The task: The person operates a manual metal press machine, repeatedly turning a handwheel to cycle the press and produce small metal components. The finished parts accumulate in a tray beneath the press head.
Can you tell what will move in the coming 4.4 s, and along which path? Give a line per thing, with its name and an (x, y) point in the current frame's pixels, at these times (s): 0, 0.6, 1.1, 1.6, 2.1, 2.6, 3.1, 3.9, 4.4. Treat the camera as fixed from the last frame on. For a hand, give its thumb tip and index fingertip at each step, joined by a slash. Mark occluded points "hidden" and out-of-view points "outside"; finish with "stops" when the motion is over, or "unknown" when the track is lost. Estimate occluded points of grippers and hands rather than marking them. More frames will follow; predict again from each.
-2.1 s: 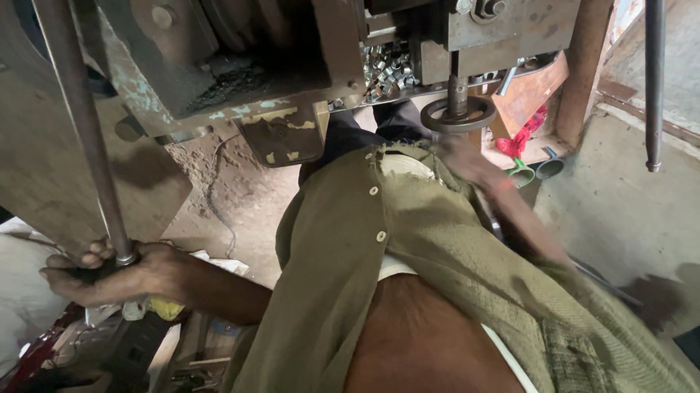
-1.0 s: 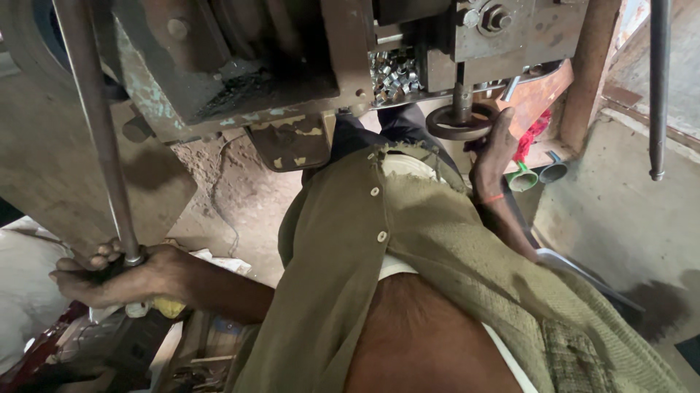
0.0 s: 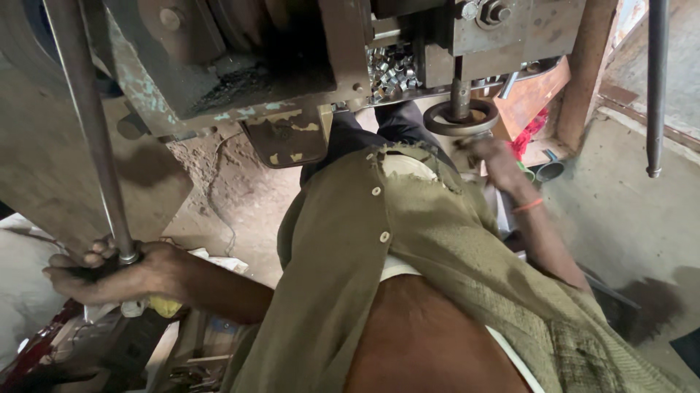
left hand: (51, 282)/(47, 255) (49, 279)/(51, 256) (48, 279)/(61, 259) (49, 278)/(62, 261) (49, 277)/(56, 255) (81, 283)/(63, 262) (58, 277)/(50, 266) (62, 285)/(53, 259) (47, 277)/(62, 259)
right hand: (468, 146)/(454, 148) (451, 142)/(456, 115) (494, 122)/(472, 115) (522, 106)/(482, 108) (480, 118)/(476, 116) (455, 124)/(446, 112) (442, 130)/(444, 114) (521, 103)/(482, 105) (470, 118)/(463, 118)

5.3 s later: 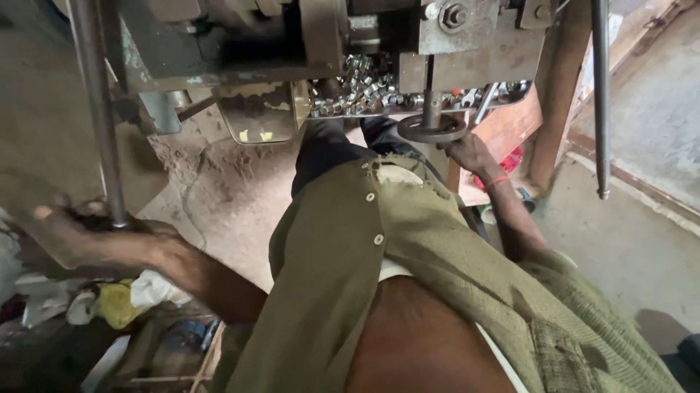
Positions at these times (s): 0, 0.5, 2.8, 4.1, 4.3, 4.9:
round metal handwheel: (432, 129) (427, 117) (418, 114) stops
long steel lever: (98, 111) (141, 113) (136, 98) (78, 27) (81, 28) (87, 52)
small metal ring: hidden hidden hidden (533, 13) (530, 18) (457, 57)
left hand: (49, 221)/(63, 206) (146, 161)/(158, 170) (185, 161)/(177, 162) (167, 155)/(161, 157) (168, 155)/(162, 154) (162, 153)/(166, 157)

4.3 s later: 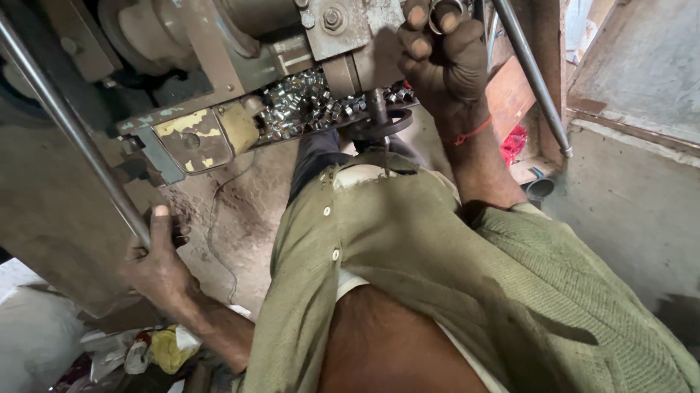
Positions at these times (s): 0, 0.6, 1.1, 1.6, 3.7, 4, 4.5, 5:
long steel lever: (68, 123) (74, 142) (78, 146) (95, 91) (178, 34) (182, 46) (175, 48) (165, 41)
small metal ring: (445, 15) (390, 66) (340, 124) (329, 156) hidden hidden hidden hidden
left hand: (161, 210)/(158, 210) (153, 210)/(160, 213) (156, 199)/(157, 201) (178, 178)/(169, 156) (232, 123)/(238, 119) (244, 142)/(254, 145) (242, 152)/(252, 153) (241, 152)/(244, 150)
right hand: (472, 25)/(450, 31) (387, 74)/(392, 82) (350, 129)/(342, 130) (338, 153)/(339, 160) unknown

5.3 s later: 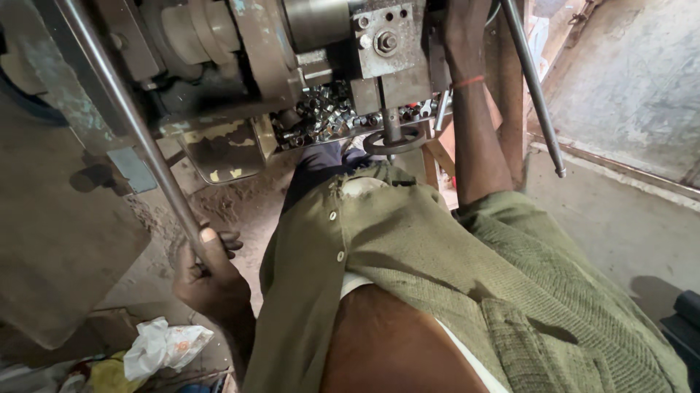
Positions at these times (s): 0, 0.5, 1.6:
long steel lever: (137, 126) (127, 127) (162, 149)
right hand: outside outside/(461, 10) (303, 54)/(290, 27)

